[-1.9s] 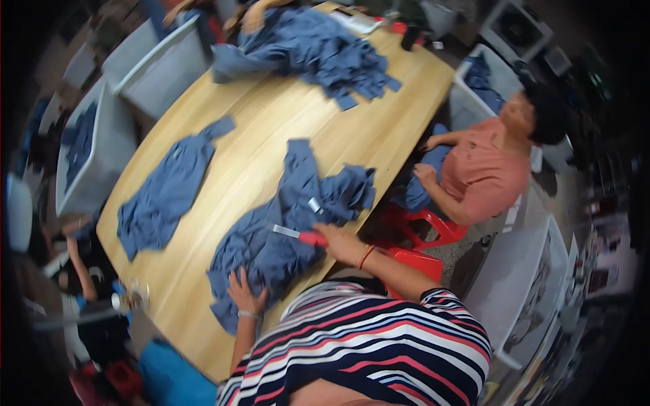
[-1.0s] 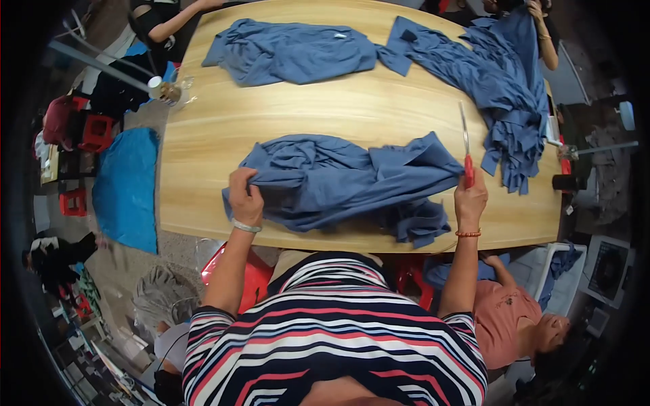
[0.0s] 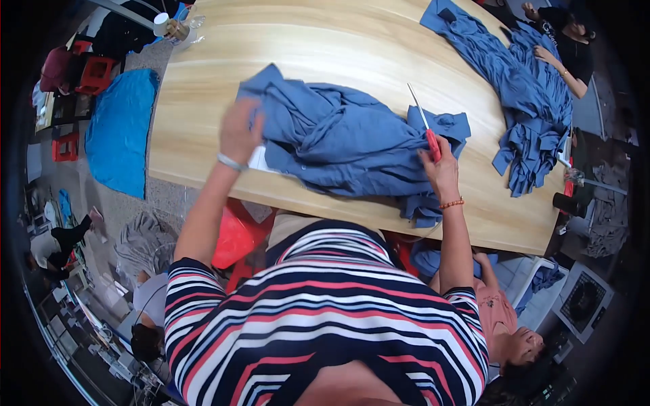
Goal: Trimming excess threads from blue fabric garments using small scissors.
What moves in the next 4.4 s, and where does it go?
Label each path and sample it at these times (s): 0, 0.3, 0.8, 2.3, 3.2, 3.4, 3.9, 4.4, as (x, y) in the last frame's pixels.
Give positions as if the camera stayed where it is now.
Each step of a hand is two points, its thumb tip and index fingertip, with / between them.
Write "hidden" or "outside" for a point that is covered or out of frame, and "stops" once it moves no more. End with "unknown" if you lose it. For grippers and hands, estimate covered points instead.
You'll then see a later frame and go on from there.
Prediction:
red-handled scissors: (428, 130) (377, 171) (503, 136) (379, 157) (356, 161) (355, 159) (392, 168) (423, 177)
blue collared shirt: (345, 140) (340, 138) (362, 108) (367, 119) (380, 117) (418, 127) (499, 180) (496, 189)
blue collared shirt: hidden hidden hidden hidden (432, 194) (432, 194) (432, 194) (367, 139)
left hand: (257, 120)/(255, 110) (286, 173)/(288, 163) (240, 60)/(245, 47) (335, 99)/(331, 102) (319, 98)/(318, 98) (371, 100)/(377, 97) (417, 214)/(423, 214) (317, 149)/(325, 129)
right hand: (422, 153)/(432, 140) (397, 191)/(398, 174) (485, 146)/(489, 142) (394, 182)/(396, 172) (374, 187)/(377, 179) (370, 184)/(373, 179) (487, 220)/(491, 220) (421, 199)/(431, 183)

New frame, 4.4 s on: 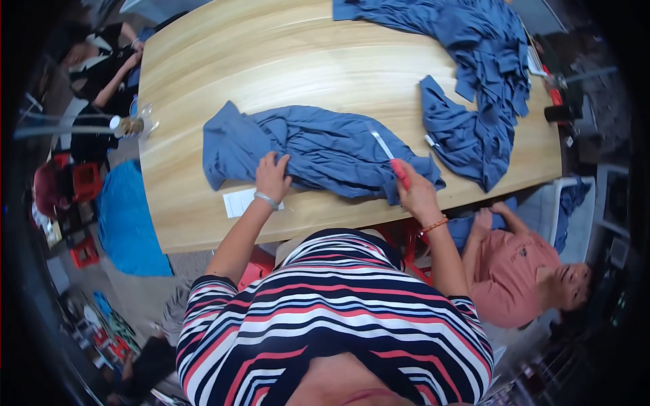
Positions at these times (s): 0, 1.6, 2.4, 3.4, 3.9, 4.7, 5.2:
red-handled scissors: (392, 159) (294, 186) (305, 181) (282, 172) (293, 195) (358, 136) (381, 136)
blue collared shirt: (320, 150) (300, 137) (310, 123) stops
blue collared shirt: hidden hidden (300, 189) (295, 180) (291, 172) (310, 177) (175, 27)
left hand: (289, 177)/(288, 156) (273, 186)/(266, 173) (263, 164)/(263, 166) (252, 159)/(253, 159) (271, 193)/(263, 179) (240, 182)/(238, 167) unknown
right hand: (399, 181)/(402, 161) (317, 194)/(317, 184) (326, 192)/(328, 181) (298, 182)/(306, 172) (314, 201)/(318, 192) (365, 156)/(370, 147) (375, 161)/(389, 143)

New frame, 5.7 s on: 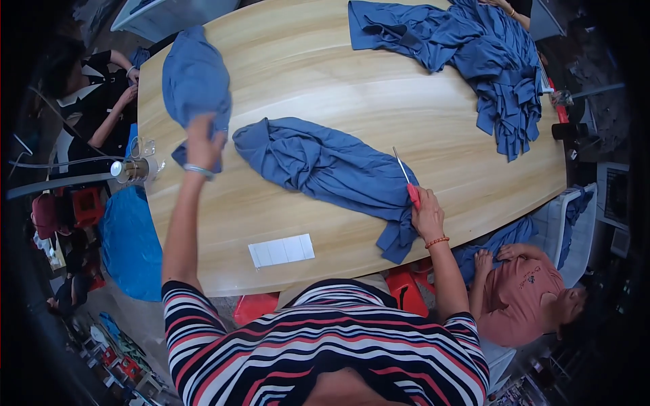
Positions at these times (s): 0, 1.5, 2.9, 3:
red-handled scissors: (408, 183) (390, 184) (311, 216) (315, 216)
blue collared shirt: (330, 171) (336, 193) (317, 186) (316, 186)
blue collared shirt: (197, 86) (201, 138) stops
left hand: (220, 133)/(213, 113) (269, 238)/(253, 226) (309, 220)/(300, 204) (307, 220)/(298, 203)
right hand: (416, 206)/(417, 188) (397, 203)/(397, 186) (333, 228)/(334, 214) (334, 228)/(336, 215)

